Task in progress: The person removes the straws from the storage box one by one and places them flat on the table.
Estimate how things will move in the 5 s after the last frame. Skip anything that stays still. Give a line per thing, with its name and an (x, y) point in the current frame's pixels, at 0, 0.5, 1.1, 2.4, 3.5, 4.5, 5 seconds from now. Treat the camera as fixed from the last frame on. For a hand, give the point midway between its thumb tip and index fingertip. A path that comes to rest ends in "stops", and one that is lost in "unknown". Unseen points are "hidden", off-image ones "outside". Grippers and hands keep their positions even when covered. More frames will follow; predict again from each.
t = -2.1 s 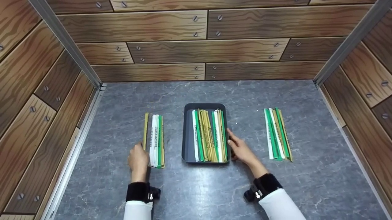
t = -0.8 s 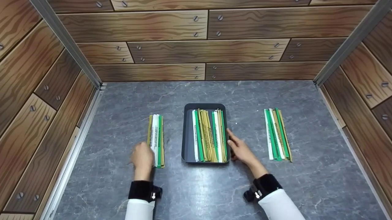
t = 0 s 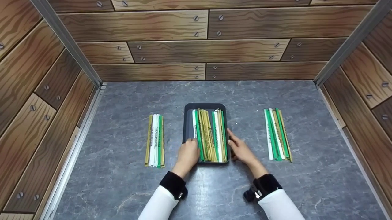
white wrapped straw: (195, 134) (196, 134) (192, 134) (154, 127) (147, 138) (149, 138) (149, 141)
left hand: (203, 147) (203, 149) (200, 147) (161, 143) (151, 149) (168, 144) (189, 138)

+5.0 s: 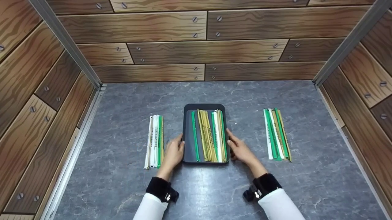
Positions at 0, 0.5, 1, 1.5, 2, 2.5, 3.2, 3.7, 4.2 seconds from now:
gold wrapped straw: hidden hidden (210, 136) (211, 134) (208, 135) (210, 134) (248, 133) (263, 134) (263, 134)
right hand: (232, 137) (231, 136) (220, 141) (217, 146) (215, 144) (217, 141) (251, 136) (266, 136) (269, 137)

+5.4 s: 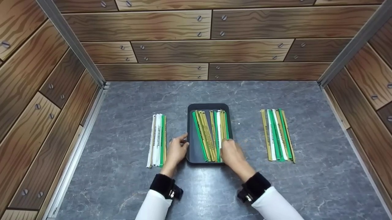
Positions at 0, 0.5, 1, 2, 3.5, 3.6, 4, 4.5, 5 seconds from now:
gold wrapped straw: (224, 134) (216, 134) (215, 134) (222, 128) (270, 135) stops
right hand: (228, 149) (224, 147) (224, 148) (234, 139) (259, 141) (253, 141) (224, 145) (218, 148) (222, 147)

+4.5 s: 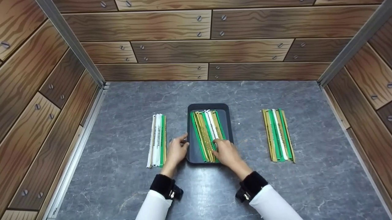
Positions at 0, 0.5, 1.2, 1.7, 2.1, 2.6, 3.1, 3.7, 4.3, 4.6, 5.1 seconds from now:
green wrapped straw: (211, 136) (213, 136) (238, 127) (274, 133) stops
white wrapped straw: (216, 134) (216, 134) (216, 134) (216, 134) (216, 134) (216, 134) (216, 134) (216, 134) (216, 134) (218, 133) (225, 127)
left hand: (194, 139) (194, 140) (194, 139) (194, 140) (193, 136) (194, 131) stops
right hand: (218, 148) (222, 147) (245, 139) (277, 140) (282, 142) (255, 136) (226, 139) (224, 145) (227, 146) (228, 147) (235, 139)

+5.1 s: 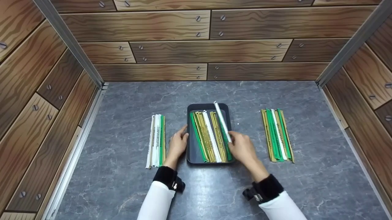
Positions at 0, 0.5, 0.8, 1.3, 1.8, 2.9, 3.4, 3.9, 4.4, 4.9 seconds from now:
white wrapped straw: (225, 128) (252, 125) (264, 129) (280, 136) stops
green wrapped straw: (225, 137) (225, 137) (225, 137) (225, 137) (225, 137) (220, 134) (216, 134) (224, 131) (252, 131) (274, 135)
right hand: (234, 139) (259, 140) (271, 142) (287, 144) (253, 138) (228, 148) (226, 146) (231, 139) (257, 139) (277, 141)

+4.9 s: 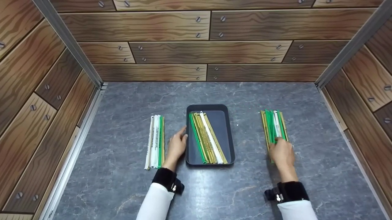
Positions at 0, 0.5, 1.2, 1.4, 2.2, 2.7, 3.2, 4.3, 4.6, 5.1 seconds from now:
gold wrapped straw: (216, 139) (216, 139) (216, 139) (216, 139) (212, 135) (213, 136) (219, 134) (218, 136) (219, 135) (219, 131)
right hand: (277, 142) (259, 138) (222, 146) (220, 148) (218, 146) (218, 144) (224, 142) (227, 144) (227, 145) (227, 141)

